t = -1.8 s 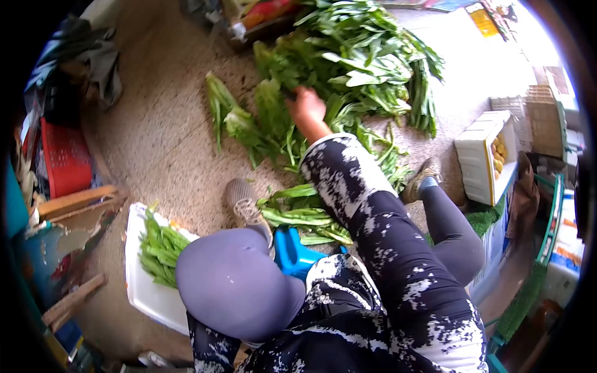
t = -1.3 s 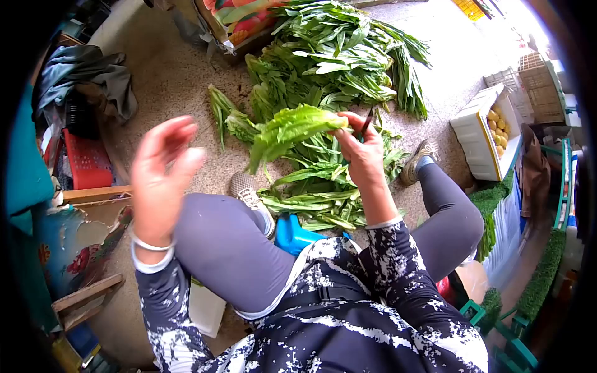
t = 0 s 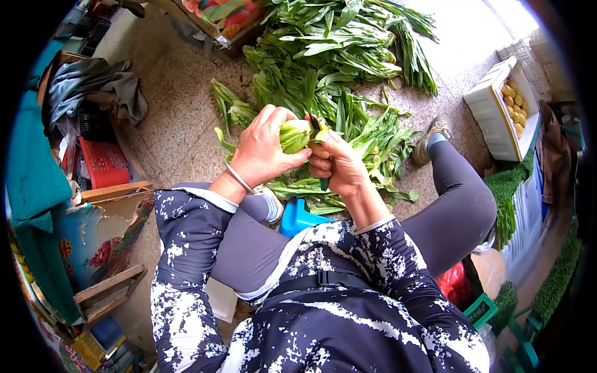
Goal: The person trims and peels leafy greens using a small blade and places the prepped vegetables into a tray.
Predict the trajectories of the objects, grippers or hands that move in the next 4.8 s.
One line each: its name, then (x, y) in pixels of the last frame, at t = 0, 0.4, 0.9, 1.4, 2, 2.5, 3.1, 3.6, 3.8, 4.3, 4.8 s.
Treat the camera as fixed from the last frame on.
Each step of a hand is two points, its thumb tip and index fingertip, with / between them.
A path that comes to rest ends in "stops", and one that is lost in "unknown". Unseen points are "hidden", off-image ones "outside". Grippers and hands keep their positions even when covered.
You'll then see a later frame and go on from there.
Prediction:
small green-handled knife: (316, 131) (319, 138) (321, 146) (267, 64) (246, 84) (283, 50) (342, 108) (362, 120) (367, 124) hidden hidden
slender lettuce head: (285, 138) (285, 141) (273, 158) (184, 145) (163, 150) (232, 107) (298, 114) (316, 122) (315, 124) (295, 103) (311, 131)
broad leafy lettuce head: (260, 98) (260, 98) (260, 98) (260, 98) (268, 106) (267, 99) (323, 109) (337, 120) (334, 127) (331, 137) (329, 154)
left hand: (304, 147)/(293, 123) (306, 136)/(299, 128) (286, 143)/(289, 142) (157, 108)/(164, 108) (146, 111)/(144, 111) (231, 110)/(217, 93) (319, 131)/(308, 96) (330, 134)/(328, 103) (338, 146)/(331, 113) (321, 106)/(315, 97) (334, 143)/(340, 116)
right hand: (325, 132)/(309, 120) (331, 128)/(326, 119) (321, 137)/(312, 129) (268, 71)/(272, 66) (251, 87)/(254, 77) (264, 78)/(258, 54) (343, 121)/(341, 98) (360, 124)/(349, 108) (367, 124)/(359, 110) (366, 123)/(366, 113) (356, 133)/(353, 124)

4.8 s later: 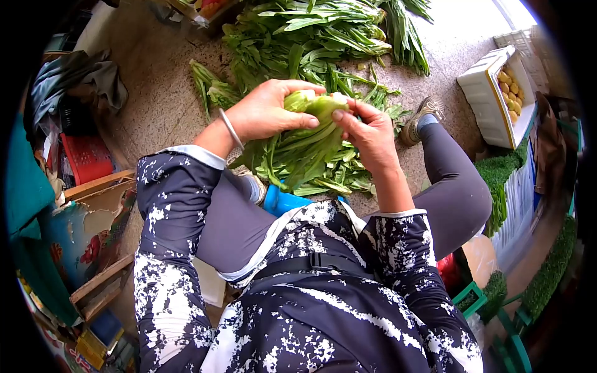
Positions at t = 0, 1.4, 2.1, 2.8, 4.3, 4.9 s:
small green-handled knife: hidden (353, 119) (384, 109) hidden (342, 168) hidden
slender lettuce head: (289, 110) (255, 66) (242, 92) (159, 134) (197, 239) (180, 241)
broad leafy lettuce head: (310, 135) (286, 52) (253, 95) (167, 132) (201, 231) (195, 228)
left hand: (313, 123)/(320, 94) (314, 130)/(334, 111) (184, 63)/(204, 51) (81, 155)/(92, 132) (204, 258)/(197, 261) (217, 224)/(194, 229)
right hand: (338, 113)/(336, 102) (334, 125)/(332, 127) (378, 99)/(363, 96) (325, 95)/(323, 97) (321, 142)/(321, 141) (298, 131)/(304, 126)

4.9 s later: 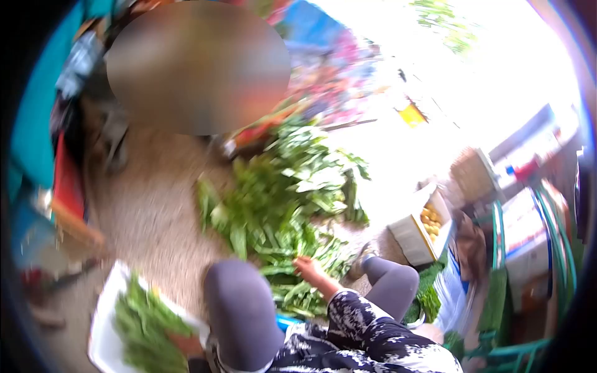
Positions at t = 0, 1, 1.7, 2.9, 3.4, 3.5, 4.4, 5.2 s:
small green-handled knife: hidden (276, 247) hidden (223, 199) (227, 185) hidden hidden hidden
long tapered lettuce head: (205, 199) (205, 199) (205, 199) (205, 199) (214, 186) (220, 175) (303, 235) (294, 261)
handful of loose lettuce leaves: hidden (203, 252) (188, 290) hidden hidden hidden hidden hidden
left hand: (192, 330)/(167, 328) (204, 301)/(188, 280) (190, 326)/(175, 313) (177, 196)/(164, 183) (212, 182)/(200, 170) (221, 180)/(207, 170) (317, 252)/(308, 236) (310, 271)/(307, 256)
right hand: (295, 262)/(295, 260) (277, 240)/(265, 235) (250, 236)/(249, 233) (221, 202)/(225, 200) (221, 190)/(220, 188) (230, 186)/(227, 181) (337, 258)/(335, 246) (327, 259)/(323, 254)

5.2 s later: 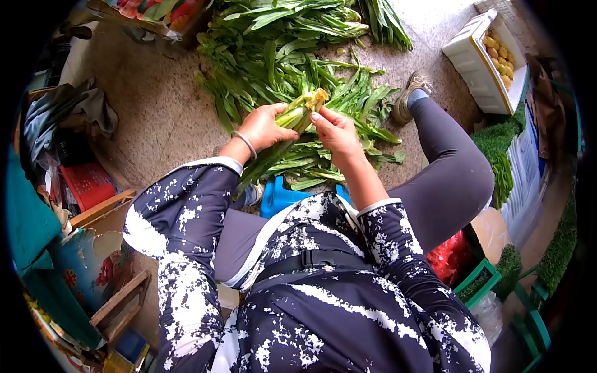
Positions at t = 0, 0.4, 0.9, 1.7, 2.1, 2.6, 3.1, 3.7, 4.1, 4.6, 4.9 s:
small green-handled knife: hidden hidden (339, 149) hidden hidden (339, 152) (280, 102) (212, 55) (207, 35) hidden hidden
long tapered lettuce head: (291, 119) (292, 122) (276, 115) (171, 104) (130, 214) (212, 254) (195, 237) (195, 237) (195, 237) hidden hidden
thick-stemmed lettuce head: hidden hidden hidden hidden hidden hidden (219, 84) (204, 65) (195, 56) (159, 90) (244, 93)
small lettuce stalk: hidden hidden hidden hidden hidden hidden hidden hidden hidden (235, 45) (337, 55)
left hand: (296, 137)/(291, 115) (295, 142)/(296, 113) (275, 120)/(282, 102) (148, 129)/(135, 123) (120, 260)/(121, 258) (220, 266)/(214, 274) (128, 241)/(126, 241) (185, 163)/(168, 130) (189, 160)/(174, 126) (199, 97)/(178, 66) (261, 109)/(247, 62)
right hand: (312, 115)/(308, 107) (323, 120)/(327, 123) (336, 120)/(336, 129) (332, 115)/(330, 116) (322, 118)/(322, 121) (323, 128)/(322, 131) (302, 112)/(304, 114) (211, 61)/(212, 53) (207, 45)/(213, 35) (229, 80)/(225, 62) (313, 89)/(312, 73)

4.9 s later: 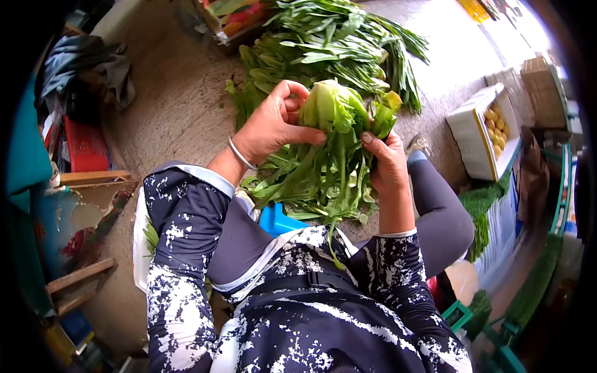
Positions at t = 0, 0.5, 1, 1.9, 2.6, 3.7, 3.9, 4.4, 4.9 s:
small green-handled knife: hidden hidden (332, 123) hidden (357, 168) hidden hidden (328, 158) (332, 180)
thick-stemmed lettuce head: (331, 121) (317, 110) (324, 122) (317, 126) (332, 120) (267, 139) (257, 148) (256, 146) (93, 265)
left hand: (321, 137)/(317, 94) (319, 123)/(304, 100) (312, 130)/(307, 111) (305, 130)/(304, 112) (296, 170)/(315, 145) (284, 162)/(281, 138) (275, 168)/(278, 138) (271, 164)/(272, 143) (98, 256)/(95, 248)
right hand: (360, 134)/(361, 121) (366, 127)/(368, 118) (332, 130)/(340, 112) (373, 127)/(361, 136) (359, 143)/(355, 144) (306, 167)/(305, 163) (299, 176)/(299, 169) (312, 158)/(312, 158) (322, 157)/(321, 159)

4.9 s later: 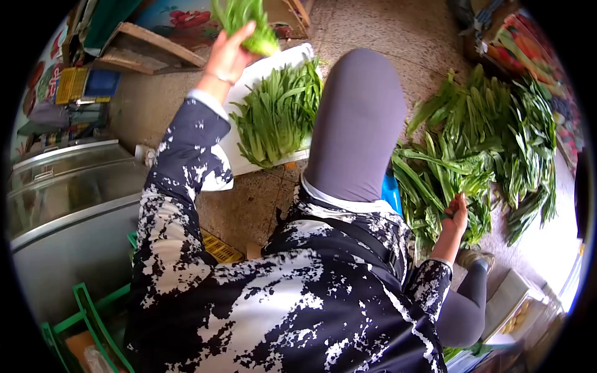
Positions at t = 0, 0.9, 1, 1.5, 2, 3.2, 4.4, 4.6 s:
small green-handled knife: (451, 214) (444, 224) (443, 225) (442, 228) (445, 226) hidden (451, 217) (448, 220)
thick-stemmed lettuce head: (247, 26) (255, 123) (265, 102) (265, 102) (265, 102) hidden hidden hidden
small lettuce sprig: hidden hidden hidden hidden hidden (407, 150) (437, 174) (430, 171)
thin leafy lettuce stalk: hidden hidden hidden hidden hidden (433, 191) (446, 177) (440, 179)
left hand: (254, 29)/(255, 23) (262, 126)/(255, 125) (270, 117)/(266, 117) (284, 98)/(279, 100) (274, 96)/(271, 100) (413, 156)/(414, 162) (447, 178)/(445, 174) (442, 178)/(439, 174)
right hand: (463, 195)/(461, 195) (456, 202)/(454, 202) (456, 203)/(454, 203) (452, 209)/(452, 211) (450, 209)/(449, 209) (444, 207)/(440, 207) (450, 204)/(446, 206) (445, 209)/(440, 210)

